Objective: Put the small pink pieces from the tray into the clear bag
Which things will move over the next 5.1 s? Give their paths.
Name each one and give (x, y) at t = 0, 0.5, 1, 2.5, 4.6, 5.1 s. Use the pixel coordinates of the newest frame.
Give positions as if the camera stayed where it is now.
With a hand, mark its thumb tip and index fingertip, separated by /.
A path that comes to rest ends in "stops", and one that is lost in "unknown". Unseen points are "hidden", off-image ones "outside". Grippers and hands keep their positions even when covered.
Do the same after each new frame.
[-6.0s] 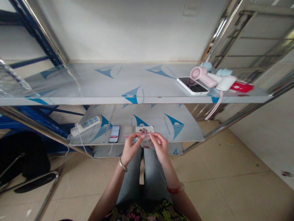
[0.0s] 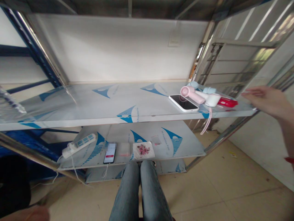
red earbud case: (227, 103) (226, 103) (242, 122) (142, 176) (149, 215) (151, 218)
right hand: (239, 120)/(223, 128) (220, 95)/(226, 102) (245, 110)/(255, 110) (148, 179)/(145, 173) unknown

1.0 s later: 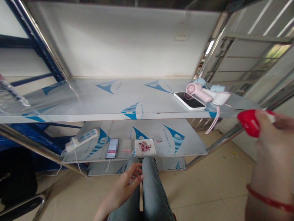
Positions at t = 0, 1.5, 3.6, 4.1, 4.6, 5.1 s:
red earbud case: (254, 122) (146, 173) (158, 215) (160, 218) (155, 206) (147, 196)
left hand: (144, 175)/(145, 166) (146, 184)/(142, 160) outside/(147, 176) outside/(149, 181) (156, 219)/(147, 171) (153, 205)/(150, 174)
right hand: (258, 109)/(269, 110) (152, 176)/(149, 170) unknown

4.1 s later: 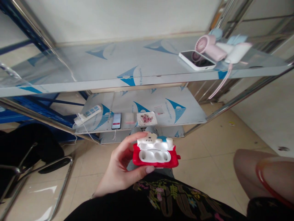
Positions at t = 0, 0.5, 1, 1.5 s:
red earbud case: (155, 153) (153, 148) (146, 143) (155, 143)
left hand: (153, 168)/(147, 134) (153, 157)/(146, 128) (152, 152)/(149, 132) (155, 148)/(148, 127)

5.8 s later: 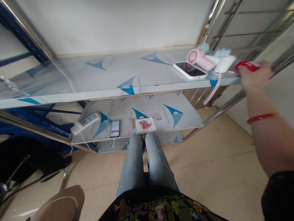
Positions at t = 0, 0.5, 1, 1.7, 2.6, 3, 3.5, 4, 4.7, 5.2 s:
small clear zip bag: (128, 126) (128, 126) (128, 126) (127, 126) (144, 139) (143, 140) (140, 140) (143, 143) (144, 141) (145, 140)
right hand: (236, 69)/(260, 65) (239, 70)/(263, 65) (239, 82)/(269, 73) (152, 144)/(149, 144) (146, 137)/(145, 137) (146, 138)/(146, 138) (144, 139)/(144, 141) (142, 144)/(143, 146) (145, 142)/(145, 143) (146, 140)/(146, 142)

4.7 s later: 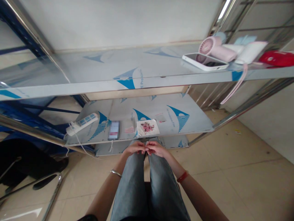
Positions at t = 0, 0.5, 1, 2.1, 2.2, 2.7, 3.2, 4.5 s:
small clear zip bag: (145, 145) (147, 145) (148, 145) (145, 146) (144, 146) (145, 148) (148, 147) (147, 139)
left hand: (147, 149)/(145, 152) (148, 146)/(147, 148) (148, 146)/(147, 151) (145, 148)/(145, 150) (144, 149)/(145, 150) (142, 145)/(143, 147) (146, 148)/(147, 149) (148, 142)/(146, 134)
right hand: (146, 147)/(146, 148) (148, 145)/(148, 147) (147, 146)/(148, 147) (146, 148)/(147, 149) (146, 148)/(148, 149) (146, 150)/(148, 151) (150, 147)/(148, 147) (150, 136)/(147, 135)

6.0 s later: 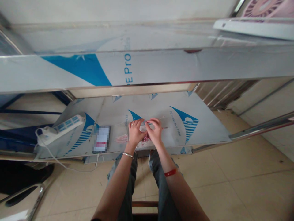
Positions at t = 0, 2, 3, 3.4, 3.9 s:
small clear zip bag: (143, 127) (134, 125) (135, 131) (137, 133) (137, 133)
left hand: (146, 128)/(145, 121) (138, 126)/(133, 121) (141, 133)/(137, 127) (142, 137)/(139, 130) (142, 137)/(140, 130)
right hand: (146, 123)/(146, 123) (141, 143)/(141, 142) (143, 145)/(142, 145) (144, 132)/(144, 132) (146, 130)/(145, 130)

